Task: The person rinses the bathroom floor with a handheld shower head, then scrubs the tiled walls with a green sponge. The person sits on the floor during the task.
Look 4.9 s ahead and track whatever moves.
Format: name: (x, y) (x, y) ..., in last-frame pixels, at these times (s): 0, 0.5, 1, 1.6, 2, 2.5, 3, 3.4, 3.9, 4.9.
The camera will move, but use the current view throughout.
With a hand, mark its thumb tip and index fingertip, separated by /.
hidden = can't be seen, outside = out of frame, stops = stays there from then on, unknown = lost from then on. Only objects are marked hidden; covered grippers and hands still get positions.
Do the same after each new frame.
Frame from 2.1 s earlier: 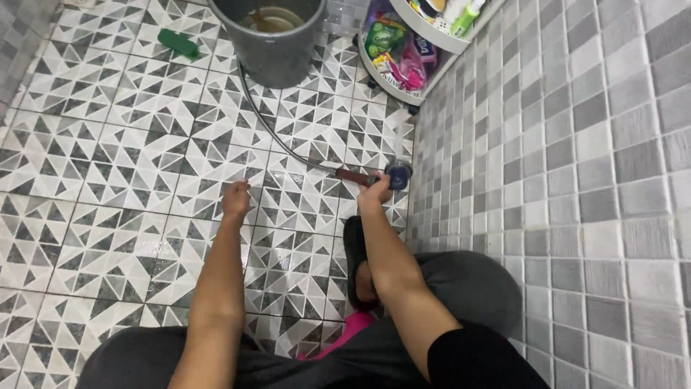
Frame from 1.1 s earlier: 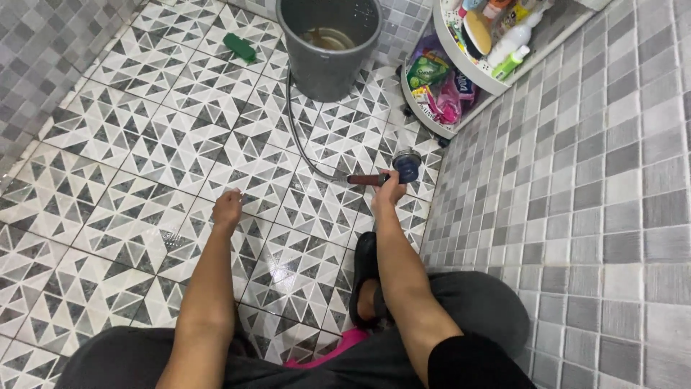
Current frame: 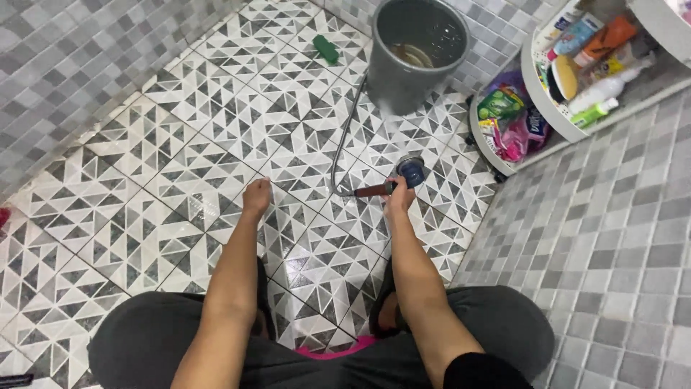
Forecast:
blue handheld shower head with hose: (403, 176) (383, 168) (388, 160) (378, 149) (373, 149) (352, 156) (265, 203) (203, 254) (172, 290) (156, 288)
left hand: (266, 176)/(267, 181) (258, 180)/(263, 185) (254, 183)/(258, 189) (255, 185)/(261, 192) (257, 184)/(260, 190) (252, 189)/(258, 191) (216, 192)/(215, 189) (150, 236)/(157, 229) (111, 287)/(119, 285) (99, 269)/(105, 260)
right hand: (392, 178)/(393, 179) (371, 167)/(376, 169) (376, 160)/(380, 161) (365, 152)/(370, 151) (359, 152)/(365, 152) (340, 162)/(345, 160) (272, 212)/(267, 202) (214, 261)/(206, 252) (188, 300)/(186, 281) (172, 299)/(171, 277)

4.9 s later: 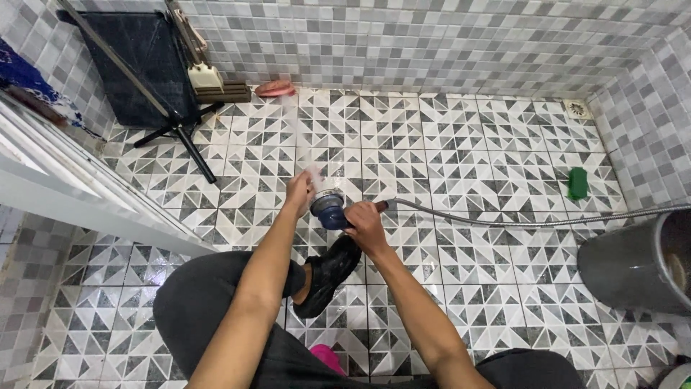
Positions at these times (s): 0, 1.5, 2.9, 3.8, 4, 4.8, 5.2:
blue handheld shower head with hose: (334, 214) (390, 215) (635, 243) (507, 178) (470, 171) (408, 164) (448, 157)
left hand: (311, 168)/(315, 166) (365, 162)/(366, 167) (441, 131)/(439, 128) (413, 128)/(411, 126) (404, 124)/(401, 121) (328, 113)/(327, 112) (318, 112)/(316, 109)
right hand: (335, 231)/(344, 217) (389, 230)/(395, 220) (614, 227)/(627, 237) (486, 179)/(499, 181) (456, 176)/(464, 177) (400, 175)/(407, 169) (424, 154)/(435, 151)

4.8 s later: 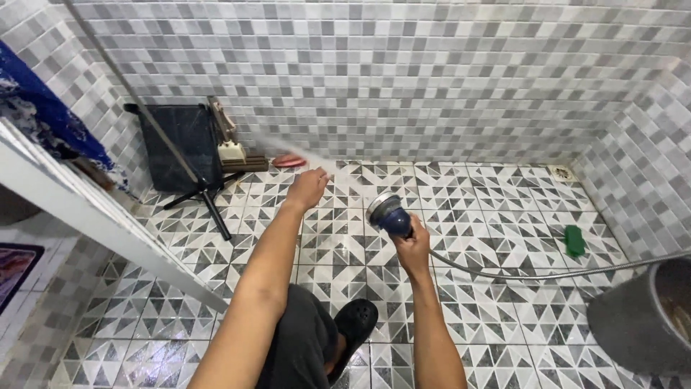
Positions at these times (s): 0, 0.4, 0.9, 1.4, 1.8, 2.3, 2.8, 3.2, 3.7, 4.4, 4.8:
blue handheld shower head with hose: (393, 218) (427, 211) (451, 210) (424, 209) (458, 211) (538, 249) (626, 308) (611, 298) (600, 292) (543, 260) (460, 243)
left hand: (326, 178)/(326, 178) (317, 177)/(317, 175) (307, 179)/(306, 177) (302, 180)/(302, 180) (315, 179)/(315, 180) (361, 182)/(361, 176) (420, 206)/(422, 202) (414, 206)/(418, 204) (411, 203)/(415, 201) (411, 201)/(412, 199) (407, 200)/(406, 201)
right hand: (387, 228)/(393, 222) (406, 208)/(415, 206) (429, 206)/(443, 200) (409, 213)/(418, 208) (438, 211)/(452, 209) (514, 247)/(531, 249) (602, 294)/(617, 303) (588, 286)/(605, 293) (577, 284)/(595, 290) (519, 259)/(532, 260) (444, 249)/(453, 248)

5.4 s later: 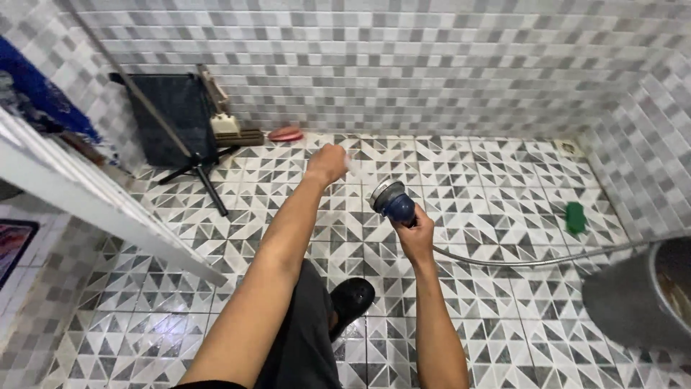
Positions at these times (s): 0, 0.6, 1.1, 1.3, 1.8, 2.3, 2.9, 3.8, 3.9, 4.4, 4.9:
blue handheld shower head with hose: (396, 205) (393, 197) (417, 202) (416, 206) (412, 204) (420, 203) (485, 216) (614, 283) (620, 282) (600, 277) (502, 235)
left hand: (344, 160)/(342, 164) (298, 162)/(296, 158) (305, 162)/(305, 158) (305, 161)/(305, 158) (310, 163)/(309, 159) (326, 166)/(325, 163) (346, 169)/(344, 167) (391, 176)/(389, 172) (400, 178)/(399, 174) (427, 183)/(428, 179) (482, 191)/(483, 195)
right hand: (389, 214)/(396, 210) (381, 205)/(389, 199) (401, 199)/(409, 198) (396, 201)/(403, 204) (395, 212)/(403, 209) (405, 207)/(415, 204) (461, 208)/(481, 211) (586, 271)/(595, 282) (586, 266)/(598, 278) (566, 271)/(582, 279) (486, 250)/(498, 245)

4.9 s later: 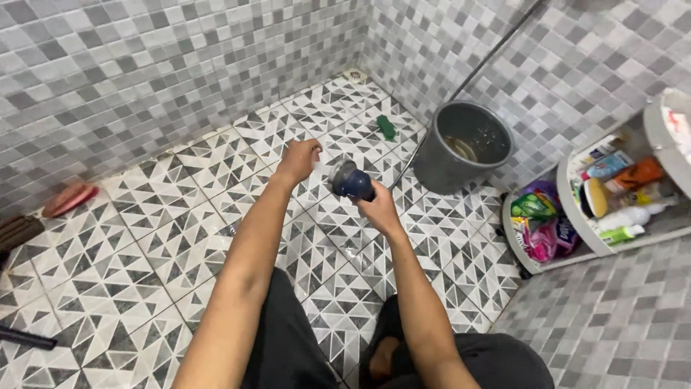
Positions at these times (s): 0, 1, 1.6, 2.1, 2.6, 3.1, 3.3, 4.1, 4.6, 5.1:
blue handheld shower head with hose: (353, 183) (513, 37) (471, 114) (465, 135) stops
green scrubbing sponge brush: (385, 128) (385, 128) (385, 128) (385, 128) (385, 128) (385, 128) (385, 128) (385, 128) (385, 128) (397, 117)
left hand: (318, 150)/(320, 152) (459, 68)/(455, 67) (461, 83)/(463, 89) outside outside outside outside (311, 97)/(310, 95) (290, 125)/(291, 127) (296, 55)/(300, 54)
right hand: (349, 197)/(354, 188) (510, 34)/(506, 45) (470, 105)/(472, 116) outside outside outside outside (379, 122)/(382, 113) (380, 123)/(380, 117) (399, 111)/(402, 108)

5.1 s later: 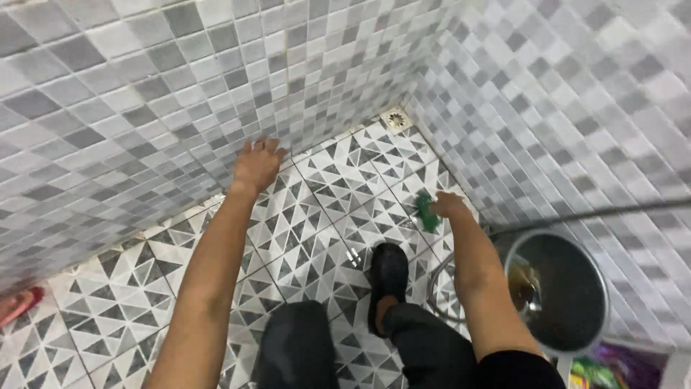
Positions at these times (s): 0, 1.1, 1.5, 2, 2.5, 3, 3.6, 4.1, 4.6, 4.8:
green scrubbing sponge brush: (428, 212) outside outside outside outside outside outside outside outside outside
left hand: (275, 161)/(282, 153) (281, 9)/outside (285, 8)/outside (275, 12)/outside (285, 12)/outside (289, 24)/outside (286, 20)/outside (270, 17)/outside (273, 34)/outside (269, 34)/outside
right hand: (431, 207)/(437, 196) outside outside outside (352, 14)/outside outside outside outside (333, 6)/outside outside

